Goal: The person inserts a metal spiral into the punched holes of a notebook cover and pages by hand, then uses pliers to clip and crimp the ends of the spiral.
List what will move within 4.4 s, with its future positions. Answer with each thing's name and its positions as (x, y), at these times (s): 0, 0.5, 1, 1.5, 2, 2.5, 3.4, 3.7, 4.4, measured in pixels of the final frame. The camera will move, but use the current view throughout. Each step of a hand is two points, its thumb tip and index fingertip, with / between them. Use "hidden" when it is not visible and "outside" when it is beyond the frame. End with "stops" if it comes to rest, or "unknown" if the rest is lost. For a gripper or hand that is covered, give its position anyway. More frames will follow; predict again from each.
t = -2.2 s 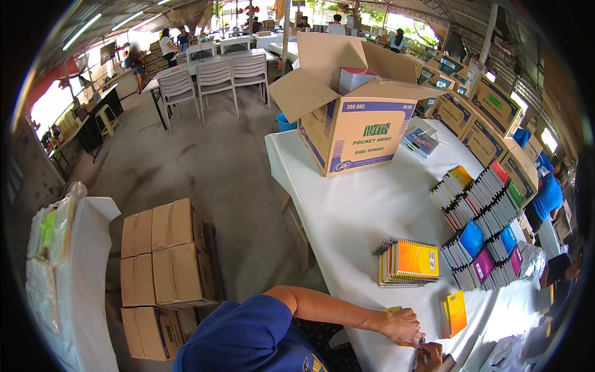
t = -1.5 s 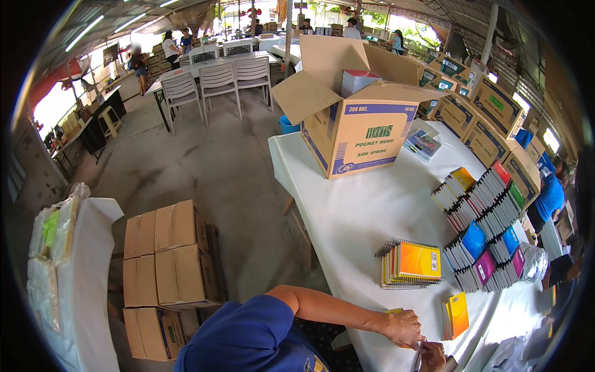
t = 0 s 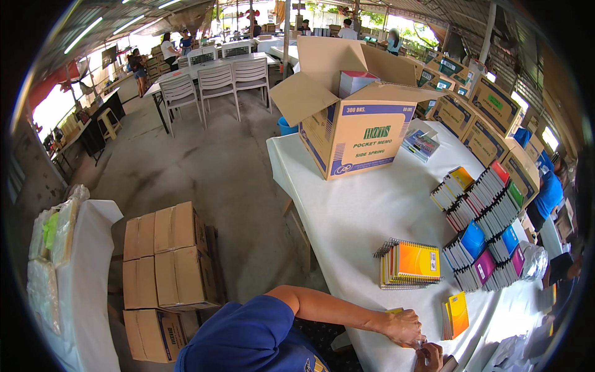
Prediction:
yellow-orange notebook: (398, 313) (398, 313) (398, 314) (403, 325) (405, 326) (410, 329) stops
brown pad: (449, 364) (449, 364) (449, 364) (449, 364) (447, 367) (422, 341) (424, 338) (428, 343) (422, 332)
black metal spiral: hidden hidden hidden (424, 342) (432, 357) (429, 353) (435, 343) (433, 344) (426, 336)
left hand: (411, 349)/(416, 337) (411, 348)/(415, 337) (410, 348)/(415, 337) (403, 345)/(420, 333) (400, 351)/(419, 344) (395, 330)/(425, 317) (401, 325)/(433, 293) (403, 328)/(420, 282) (402, 326)/(420, 290)
right hand: (420, 350)/(424, 345) (419, 351)/(423, 346) (420, 353)/(428, 340) (414, 352)/(420, 348) outside/(447, 359) (423, 354)/(419, 345) (429, 348)/(421, 342) (428, 350)/(419, 344) (429, 341)/(419, 337)

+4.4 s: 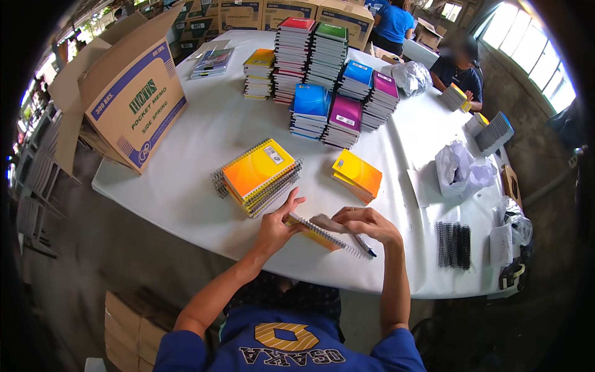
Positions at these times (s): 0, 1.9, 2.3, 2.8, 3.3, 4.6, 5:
yellow-orange notebook: (316, 233) (309, 206) (265, 165) stops
yellow-orange notebook: (358, 172) (358, 172) (358, 172) (363, 171) (317, 242) (313, 237) (311, 235)
blue-handled pliers: (362, 244) (318, 254) (351, 234) (363, 233) stops
brown pad: (331, 223) (396, 219) stops
black metal spiral: (325, 235) (320, 210) (274, 178) stops
left hand: (310, 230)/(295, 187) (309, 225)/(312, 201) (255, 199)/(267, 169) (282, 207)/(298, 173) (309, 248)/(286, 199) (334, 250)/(342, 225) (333, 248)/(344, 223)
right hand: (346, 225)/(337, 224) (322, 258)/(318, 242) (354, 229)/(356, 219) (380, 181)/(385, 184) (332, 250)/(337, 243) (350, 249)/(350, 237) (348, 252)/(349, 239)

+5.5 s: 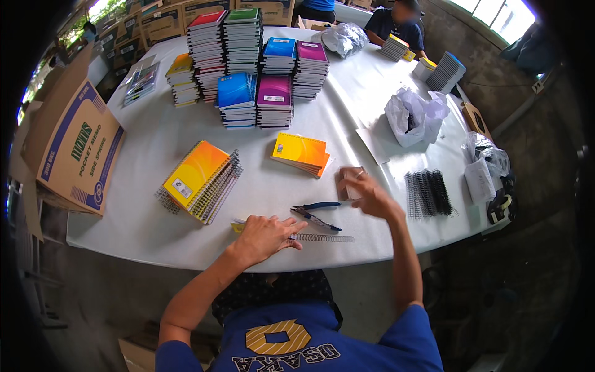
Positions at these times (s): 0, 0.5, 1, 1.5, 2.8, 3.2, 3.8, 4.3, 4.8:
yellow-orange notebook: (263, 231) (263, 228) (265, 220) (267, 216) (258, 193) (260, 192) (268, 191) (228, 166) (194, 167)
blue-handled pliers: (313, 212) (313, 212) (313, 212) (313, 212) (313, 212) (285, 229) (282, 230) (315, 202) (315, 202)
brown pad: (351, 183) (303, 213) (294, 207) (288, 200) (359, 174) (356, 184) stops
black metal spiral: (322, 238) (313, 228) (308, 222) (295, 218) (265, 190) (270, 196) (273, 192) (226, 160) (207, 175)
left hand: (297, 249)/(303, 222) (279, 235)/(281, 195) (276, 223)/(276, 188) (268, 218)/(257, 171) (261, 203)/(258, 180) (268, 214)/(260, 188) (265, 212)/(259, 186) (198, 169)/(208, 146) (188, 170)/(191, 145)
right hand: (348, 204)/(336, 189) (318, 223)/(300, 212) (318, 214)/(296, 203) (302, 208)/(287, 198) (339, 199)/(339, 180) (291, 239)/(288, 215) (290, 228)/(280, 227) (244, 201)/(243, 166) (307, 147)/(320, 142)

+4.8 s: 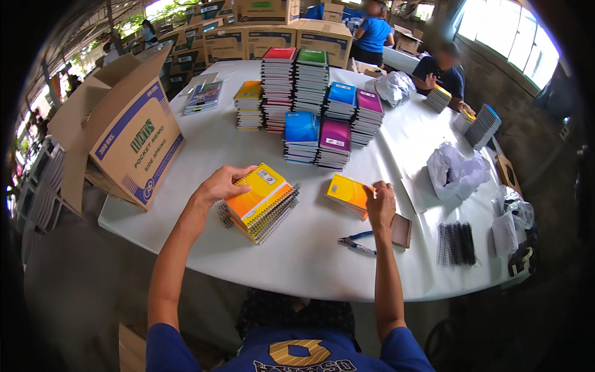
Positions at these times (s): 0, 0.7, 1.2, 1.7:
yellow-orange notebook: (351, 192) (335, 241) (312, 255) (310, 253)
left hand: (249, 191)/(254, 168) (315, 238)/(296, 199) (341, 260)/(346, 231) (339, 265)/(347, 239)
right hand: (358, 190)/(369, 187) (360, 241)/(364, 241) (348, 261)/(348, 250) (439, 228)/(443, 229)

